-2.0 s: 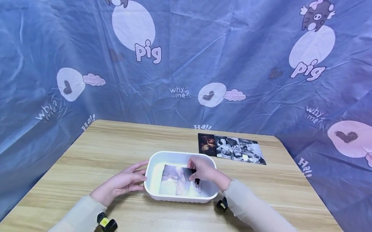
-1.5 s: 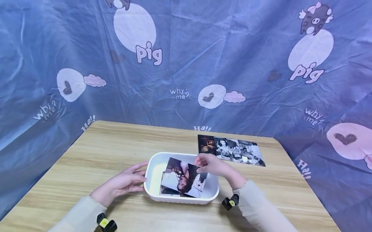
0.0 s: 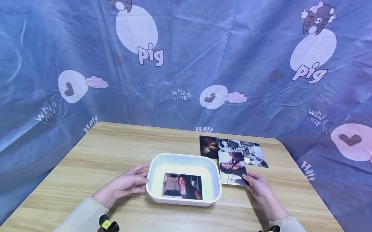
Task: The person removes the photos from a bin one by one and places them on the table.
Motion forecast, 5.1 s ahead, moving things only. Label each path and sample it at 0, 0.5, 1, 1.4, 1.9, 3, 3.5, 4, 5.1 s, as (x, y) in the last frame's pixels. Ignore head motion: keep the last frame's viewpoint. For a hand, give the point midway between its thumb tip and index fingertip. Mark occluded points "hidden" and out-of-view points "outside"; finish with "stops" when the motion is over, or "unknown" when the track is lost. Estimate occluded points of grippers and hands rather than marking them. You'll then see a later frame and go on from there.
photo of a red-haired woman: (183, 186) (183, 186) (183, 186) (183, 186) (183, 186) (184, 187) (183, 185) (184, 183) (209, 157)
right hand: (248, 177) (244, 178) (249, 164) (224, 151) (193, 171) (191, 182) (191, 178) (193, 172) (224, 151)

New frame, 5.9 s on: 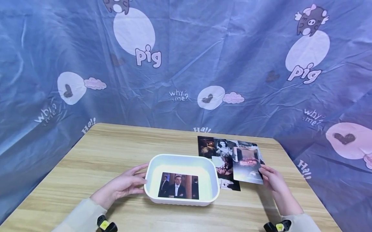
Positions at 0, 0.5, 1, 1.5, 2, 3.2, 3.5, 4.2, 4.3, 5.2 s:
photo of a red-haired woman: (248, 165) (247, 175) stops
photo of a man in a tuxedo: (178, 186) (178, 186) (178, 186) (178, 186) (178, 186) (178, 186) (179, 186) (179, 183) (180, 183) (198, 158)
right hand: (265, 170) (263, 178) (266, 176) (250, 153) (214, 150) (189, 184) (189, 185) (192, 177) (193, 177) (215, 156)

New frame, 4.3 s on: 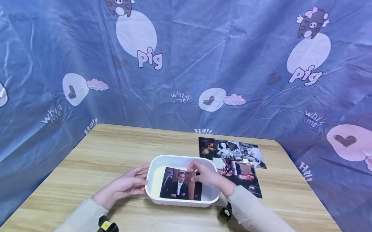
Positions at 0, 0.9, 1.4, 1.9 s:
photo of a man in a tuxedo: (181, 184) (200, 159) (234, 154) hidden
right hand: (194, 178) (216, 157) (251, 160) unknown

